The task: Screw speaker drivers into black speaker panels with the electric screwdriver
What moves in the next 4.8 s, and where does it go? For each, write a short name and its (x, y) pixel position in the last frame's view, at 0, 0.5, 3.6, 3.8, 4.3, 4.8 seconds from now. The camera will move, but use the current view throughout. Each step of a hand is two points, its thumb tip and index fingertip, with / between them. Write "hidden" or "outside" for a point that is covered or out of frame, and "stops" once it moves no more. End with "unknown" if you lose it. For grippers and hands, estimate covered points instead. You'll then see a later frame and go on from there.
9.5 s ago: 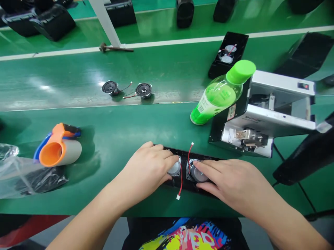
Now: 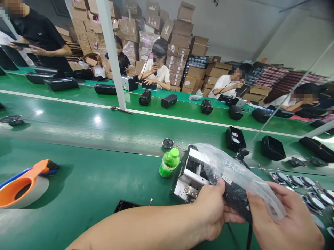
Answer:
black electric screwdriver: hidden hidden (224, 186) (244, 200) (256, 219) (213, 208)
clear plastic bag of black screws: (237, 184) (238, 184) (71, 159) (75, 157) stops
left hand: (216, 182)/(236, 191) (225, 182)/(237, 194) (82, 167)/(34, 159) (116, 215)/(122, 198) (154, 244)/(163, 220) (159, 248)/(164, 221)
right hand: (252, 191)/(262, 187) (251, 193)/(261, 189) (219, 192)/(227, 183) (237, 198)/(234, 189) (296, 239)/(246, 193) (222, 228)/(204, 191)

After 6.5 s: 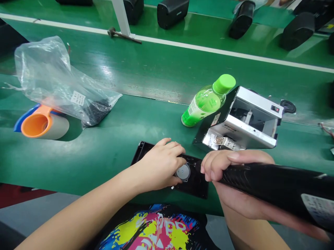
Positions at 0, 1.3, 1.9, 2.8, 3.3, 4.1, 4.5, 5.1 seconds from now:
black electric screwdriver: (279, 189) hidden outside hidden hidden outside outside outside

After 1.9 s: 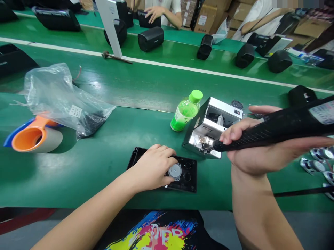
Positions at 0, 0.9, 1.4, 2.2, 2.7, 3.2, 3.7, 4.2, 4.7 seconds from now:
black electric screwdriver: (279, 128) hidden hidden (216, 220) (222, 219) (280, 166) (278, 164) (310, 170) outside
silver and black screw feeder: (213, 127) (213, 127) (213, 127) (213, 127) (213, 127) (213, 127) (213, 127) (213, 127) (218, 132)
left hand: (171, 178)/(175, 165) (172, 177)/(175, 165) (173, 175)/(175, 166) (173, 177)/(174, 166) (172, 178)/(174, 168) (175, 172)/(178, 165) (171, 177)/(173, 171) (187, 161)/(195, 152) (207, 136)/(231, 103)

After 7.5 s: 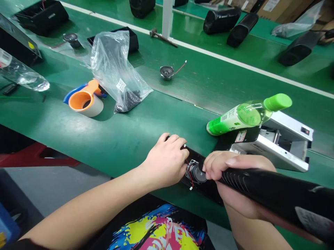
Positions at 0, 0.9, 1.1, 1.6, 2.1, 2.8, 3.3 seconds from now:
black electric screwdriver: (277, 194) hidden hidden outside outside (242, 216) (241, 220)
left hand: (186, 162)/(182, 159) (184, 160)/(184, 158) (185, 161)/(185, 157) (175, 165)/(176, 135) (169, 175)/(173, 140) (171, 179)/(174, 140) (171, 179)/(175, 139)

